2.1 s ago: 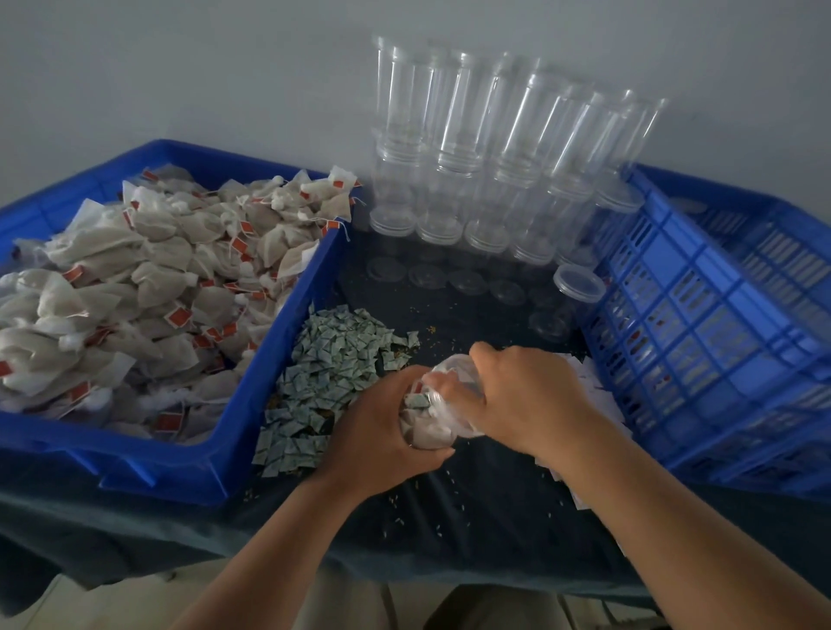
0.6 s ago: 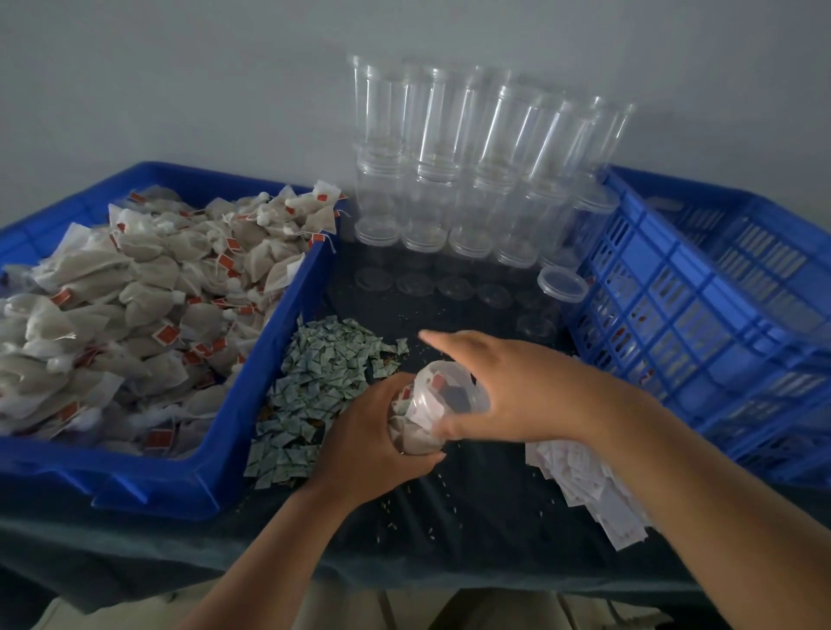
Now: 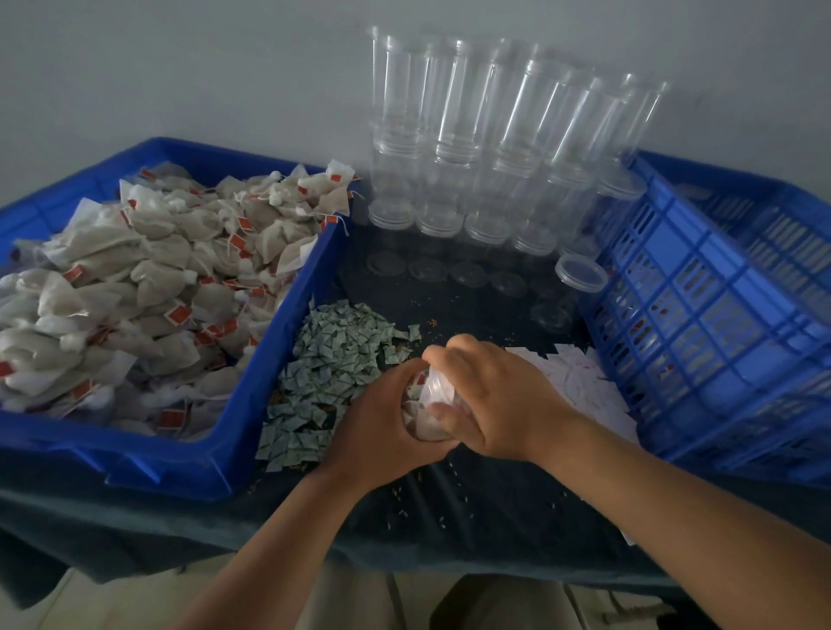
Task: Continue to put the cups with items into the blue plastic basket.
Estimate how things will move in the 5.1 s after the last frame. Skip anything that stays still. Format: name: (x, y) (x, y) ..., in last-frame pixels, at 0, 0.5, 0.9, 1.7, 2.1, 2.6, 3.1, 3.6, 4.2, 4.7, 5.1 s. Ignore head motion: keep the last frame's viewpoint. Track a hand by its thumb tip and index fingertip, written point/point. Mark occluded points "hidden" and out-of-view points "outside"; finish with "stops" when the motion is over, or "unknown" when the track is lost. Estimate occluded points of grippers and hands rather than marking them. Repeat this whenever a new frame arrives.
clear plastic jar: (426, 408) (428, 407) (503, 385) outside outside outside (822, 242) outside (785, 296) (825, 264) hidden
clear round jar lid: (445, 394) (447, 381) (531, 374) outside outside outside (813, 221) (823, 234) (828, 243) outside hidden
left hand: (459, 438)/(441, 371) (458, 434)/(441, 375) (492, 427)/(479, 342) outside/(807, 337) outside/(778, 330) outside/(783, 329) stops
right hand: (428, 402)/(430, 355) (424, 387)/(441, 351) (465, 395)/(486, 322) outside (808, 244)/outside (779, 261)/(823, 255) (777, 272)/(793, 215) (787, 290)/(790, 223) (744, 293)/(766, 301) (759, 239)/(757, 234) (745, 267)/(715, 256)

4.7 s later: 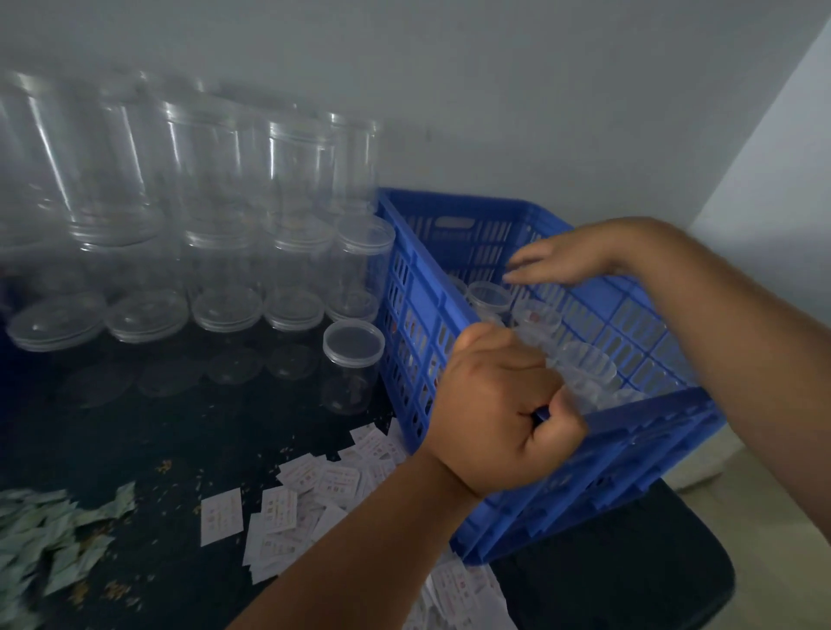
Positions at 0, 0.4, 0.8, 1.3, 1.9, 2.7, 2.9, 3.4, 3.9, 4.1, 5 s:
clear plastic jar: (351, 373) (351, 373) (351, 373) (347, 375) (299, 414) (239, 602) (226, 623) outside (222, 619) (217, 619) (226, 613)
clear round jar lid: (353, 342) (353, 342) (353, 342) (352, 342) (335, 389) (208, 625) outside outside outside outside outside
right hand: (497, 278)/(503, 265) (429, 380)/(418, 347) (419, 394)/(451, 415) (323, 378)/(367, 343) (272, 441)/(354, 393) outside outside outside outside/(213, 591) outside/(204, 603) outside/(194, 609)

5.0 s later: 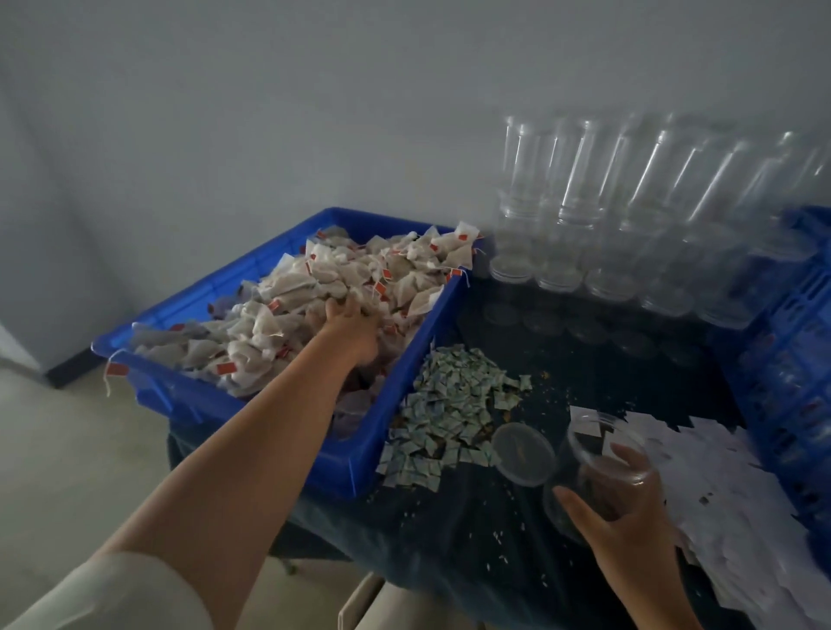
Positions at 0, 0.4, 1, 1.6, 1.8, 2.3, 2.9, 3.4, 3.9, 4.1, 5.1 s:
white tea bags with red tags: hidden (364, 298) (372, 334) (582, 375) (594, 479) (593, 479) (593, 480) (588, 478) (588, 499) hidden hidden
white tea bags with red tags: hidden hidden hidden hidden hidden hidden (399, 329) (441, 287) (584, 444) (573, 424) (586, 471)
left hand: (360, 347)/(377, 310) (378, 315)/(379, 325) (383, 307)/(380, 317) (597, 360)/(590, 356) (624, 441)/(613, 404) (592, 435)/(627, 417) (392, 337)/(394, 343) (458, 247)/(452, 267) (615, 450)/(601, 422) (633, 387)/(613, 386) (480, 301)/(499, 301)
right hand: (551, 506)/(597, 454) (548, 506)/(592, 452) (548, 504)/(595, 451) (537, 498)/(591, 441) (545, 497)/(601, 445) (548, 492)/(599, 443) (556, 504)/(604, 445) (546, 497)/(599, 444) (544, 490)/(596, 440) (543, 494)/(594, 443) (546, 504)/(599, 447)

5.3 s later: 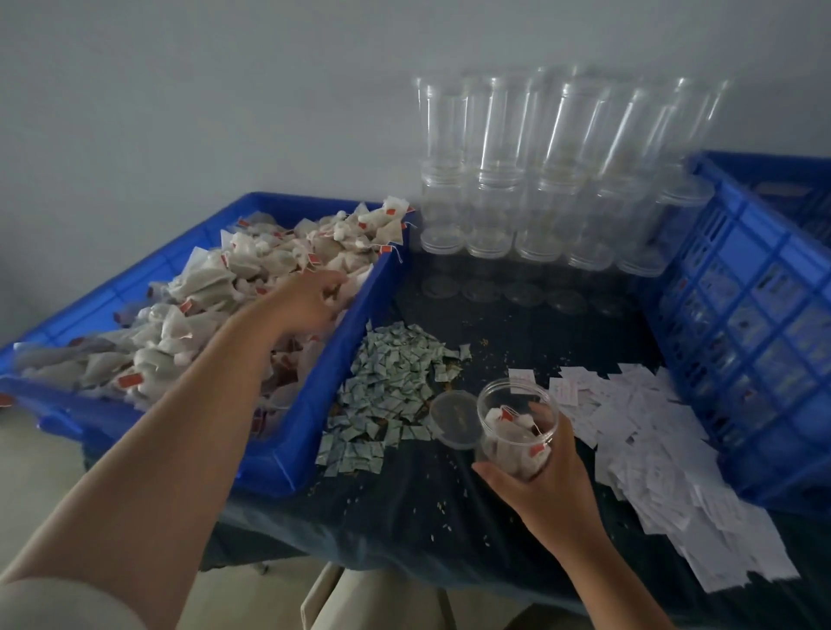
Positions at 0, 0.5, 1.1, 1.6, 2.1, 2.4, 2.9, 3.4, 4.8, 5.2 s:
clear plastic jar: (514, 431) (515, 429) (512, 431) (512, 430) (530, 423) stops
white tea bags with red tags: (345, 288) (326, 283) (519, 378) (515, 432) (532, 430) (528, 429) (526, 434) (529, 436) stops
small green sachet: hidden hidden hidden hidden hidden (401, 375) (512, 396) (531, 416) (536, 412) (539, 413)
white paper label: (522, 381) (522, 381) (522, 381) (522, 381) (522, 381) (522, 381) (522, 381) (522, 381) (504, 400) (506, 399)
left hand: (326, 314)/(345, 286) (329, 291)/(317, 295) (530, 376)/(528, 354) (495, 339)/(508, 342) (415, 393)/(416, 379) (414, 365)/(412, 365) (533, 389)/(533, 394) (510, 373)/(518, 370) (522, 350)/(515, 345) (470, 416)/(455, 390)
right hand: (476, 476)/(525, 406) (476, 475)/(524, 407) (473, 466)/(523, 401) (474, 469)/(527, 401) (489, 454)/(540, 404) (486, 454)/(538, 402) stops

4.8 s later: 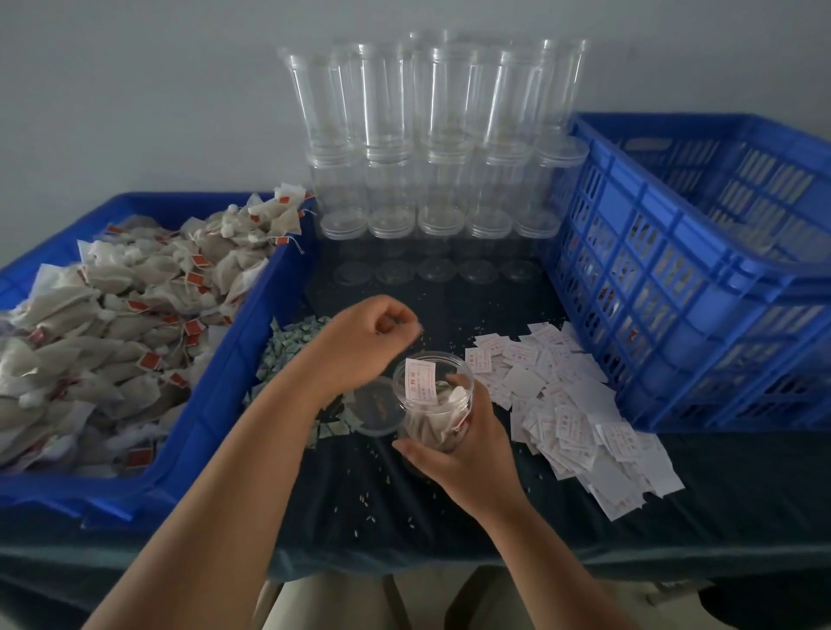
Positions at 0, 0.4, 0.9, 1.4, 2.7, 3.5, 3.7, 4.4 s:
clear plastic jar: (434, 405) (435, 406) (429, 413) (447, 409) (450, 398) (437, 427) (448, 425) hidden
clear round jar lid: (374, 407) (381, 401) (397, 360) (440, 392) (445, 385) (434, 403) (445, 406) hidden
white tea bags with red tags: (439, 414) (438, 418) (431, 417) hidden hidden hidden hidden outside
left hand: (422, 329)/(416, 325) (387, 403)/(370, 379) (434, 373)/(424, 320) (478, 425)/(442, 350) (488, 383)/(432, 344) (440, 343)/(425, 330) (428, 334)/(432, 357) (797, 272)/(746, 217)
right hand: (396, 445)/(443, 380) (395, 447)/(446, 375) (384, 455)/(430, 376) (396, 446)/(422, 380) (398, 438)/(422, 392) (406, 436)/(475, 366) (403, 448)/(453, 349) outside

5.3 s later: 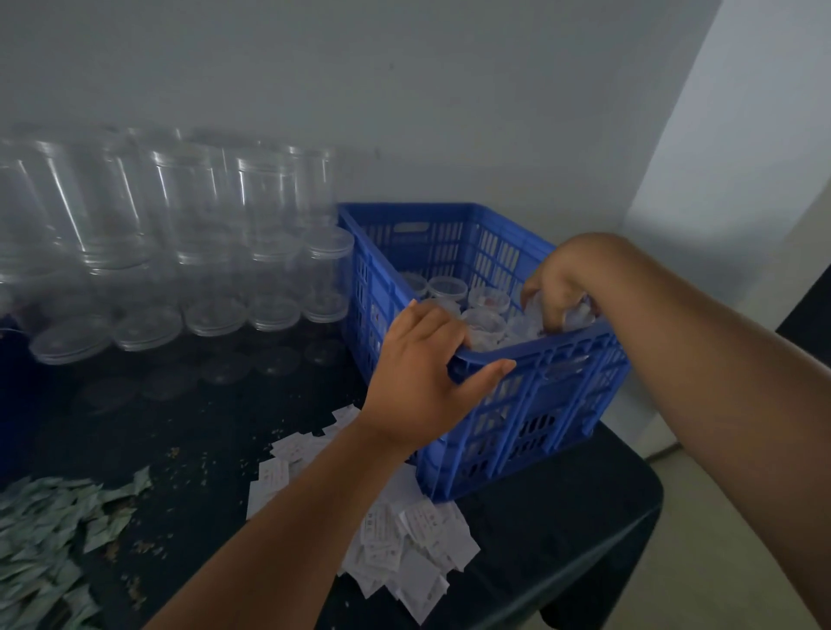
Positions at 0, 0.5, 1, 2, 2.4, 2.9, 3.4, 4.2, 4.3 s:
clear plastic jar: (558, 320) (525, 316) (498, 332) (531, 315) (534, 315) (516, 338) hidden hidden hidden
clear round jar lid: (547, 288) (533, 291) (520, 327) (530, 284) (534, 285) (518, 332) hidden hidden hidden
left hand: (499, 356)/(453, 362) (500, 358)/(452, 366) (499, 359)/(458, 365) (498, 359)/(454, 364) (499, 357)/(457, 363) (500, 360)/(456, 365) (434, 413)/(435, 364) (155, 551)/(125, 602) (159, 552)/(126, 603)
right hand: (552, 337)/(523, 297) (538, 326)/(531, 269) (487, 320)/(496, 359) (534, 319)/(545, 279) (529, 317)/(546, 272) (507, 295)/(512, 296) (371, 351)/(382, 363) (218, 204)/(253, 157) (240, 171)/(291, 136)

